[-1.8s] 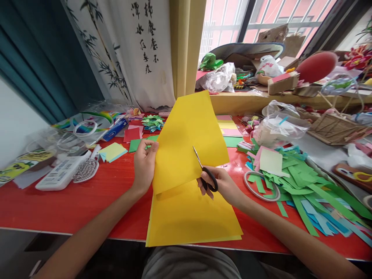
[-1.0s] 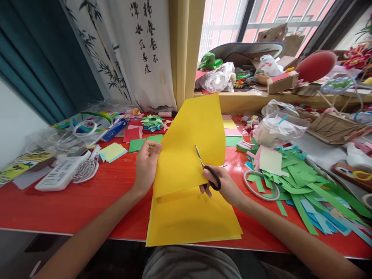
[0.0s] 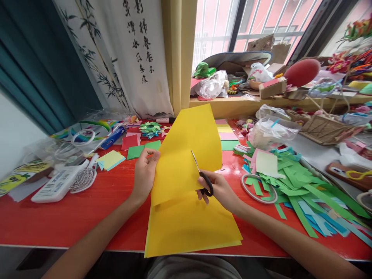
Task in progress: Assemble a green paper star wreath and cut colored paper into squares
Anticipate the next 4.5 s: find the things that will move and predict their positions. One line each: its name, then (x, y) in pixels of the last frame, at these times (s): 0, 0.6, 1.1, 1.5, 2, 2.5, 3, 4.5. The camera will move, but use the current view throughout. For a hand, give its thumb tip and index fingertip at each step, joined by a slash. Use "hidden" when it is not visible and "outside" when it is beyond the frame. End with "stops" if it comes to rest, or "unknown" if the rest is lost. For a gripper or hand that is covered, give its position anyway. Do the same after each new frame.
black-handled scissors: (202, 175) (205, 173) (204, 173) (204, 172) (205, 172) (207, 170) (208, 169) (216, 165)
large folded yellow paper sheet: (179, 163) (182, 167) (181, 168) (182, 170) (183, 170) (185, 172) (186, 174) (191, 187)
left hand: (161, 152)/(159, 156) (165, 155)/(163, 160) (165, 156)/(163, 160) (167, 157)/(165, 162) (168, 157)/(166, 163) (169, 159)/(167, 165) (171, 160)/(168, 166) (176, 168)/(172, 174)
right hand: (197, 178)/(199, 185) (201, 175)/(205, 185) (200, 176)/(203, 185) (200, 176)/(204, 185) (201, 174)/(204, 183) (203, 174)/(208, 183) (204, 172)/(208, 182) (211, 168)/(215, 179)

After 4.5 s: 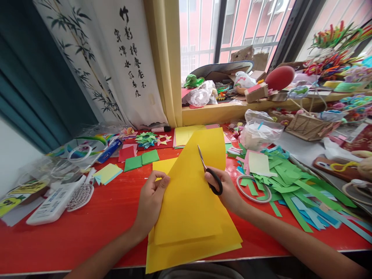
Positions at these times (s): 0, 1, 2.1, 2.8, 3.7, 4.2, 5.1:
black-handled scissors: (208, 170) (209, 169) (211, 165) (211, 165) (211, 159) (217, 150) (214, 160)
large folded yellow paper sheet: (186, 194) (187, 198) (191, 202) (191, 205) (192, 205) (166, 178) (174, 200)
left hand: (170, 177)/(167, 183) (171, 180)/(168, 186) (174, 181)/(171, 188) (176, 184)/(172, 191) (176, 179)/(173, 185) (161, 165)/(160, 165) (176, 185)/(179, 182)
right hand: (202, 174)/(208, 184) (205, 171)/(210, 183) (206, 168)/(211, 179) (208, 166)/(213, 178) (210, 159)/(208, 168) (214, 154)/(215, 145) (203, 185)/(205, 172)

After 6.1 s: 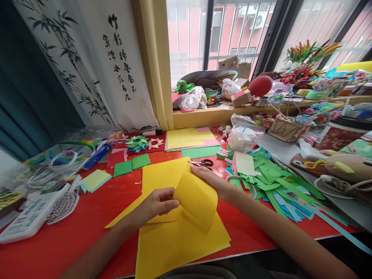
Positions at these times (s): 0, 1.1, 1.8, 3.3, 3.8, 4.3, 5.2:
large folded yellow paper sheet: (145, 208) (145, 208) (145, 208) (159, 205) (158, 203) (164, 203) (175, 203)
rectangular yellow paper offcut: (198, 198) (164, 199) (164, 197) (196, 197) (200, 193) (165, 226) (161, 240)
left hand: (178, 200)/(179, 202) (160, 188)/(163, 187) (159, 187)/(162, 188) (162, 187)/(160, 181) (153, 185)/(149, 187) unknown
right hand: (189, 167)/(184, 178) (191, 170)/(188, 172) (195, 165)/(194, 170) (200, 174)/(205, 178) (204, 167)/(217, 170) (186, 184)/(187, 190) (211, 202)/(207, 187)

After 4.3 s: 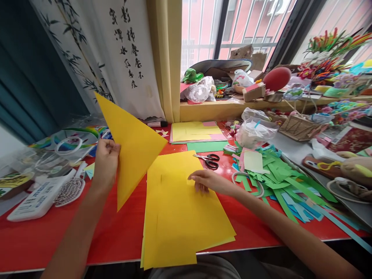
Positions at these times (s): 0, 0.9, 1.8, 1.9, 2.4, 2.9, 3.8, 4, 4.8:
large folded yellow paper sheet: (170, 194) (181, 195) (187, 171) (189, 171) (191, 172) (187, 169) (200, 186) (198, 205) (204, 227)
rectangular yellow paper offcut: (176, 217) (166, 230) stops
right hand: (192, 177)/(193, 183) (217, 196)/(213, 181) (200, 173)/(199, 177) (201, 172)/(200, 176) (202, 168)/(199, 174) (209, 164)/(204, 160) (211, 162)/(207, 160) (201, 173)/(195, 168) (196, 174)/(191, 179)

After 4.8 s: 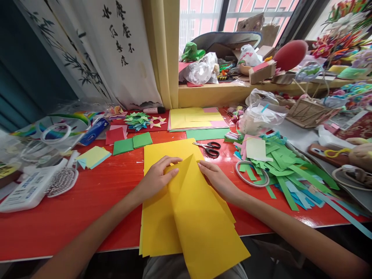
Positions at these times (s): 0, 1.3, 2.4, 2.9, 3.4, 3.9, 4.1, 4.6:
left hand: (179, 168)/(183, 162) (186, 170)/(177, 180) (182, 167)/(174, 170) (182, 168)/(176, 167) (183, 167)/(176, 171) (181, 168)/(177, 169) (180, 166)/(175, 163) (180, 167)/(178, 159)
right hand: (196, 163)/(190, 168) (196, 165)/(194, 175) (196, 165)/(197, 170) (197, 164)/(196, 170) (203, 159)/(197, 161) (206, 158)/(199, 155) (204, 158)/(196, 160) (204, 161)/(196, 157)

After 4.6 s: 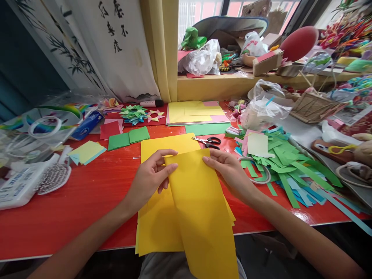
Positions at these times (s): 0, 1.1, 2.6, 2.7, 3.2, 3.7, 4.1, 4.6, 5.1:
large folded yellow paper sheet: (202, 211) (202, 212) (202, 214) (202, 214) (204, 231) (198, 215) (181, 174) (177, 158) (182, 155)
left hand: (178, 164)/(176, 155) (178, 164)/(174, 156) (176, 163)/(174, 160) (176, 163)/(175, 161) (185, 177)/(183, 180) (176, 166)/(175, 169) (152, 145)/(151, 148) (144, 141)/(142, 143) (147, 141)/(145, 143)
right hand: (204, 157)/(196, 153) (205, 156)/(196, 152) (205, 157)/(198, 159) (205, 157)/(199, 160) (187, 178)/(198, 187) (190, 189)/(202, 190) (205, 165)/(204, 166) (210, 148)/(208, 151) (215, 143)/(212, 145)

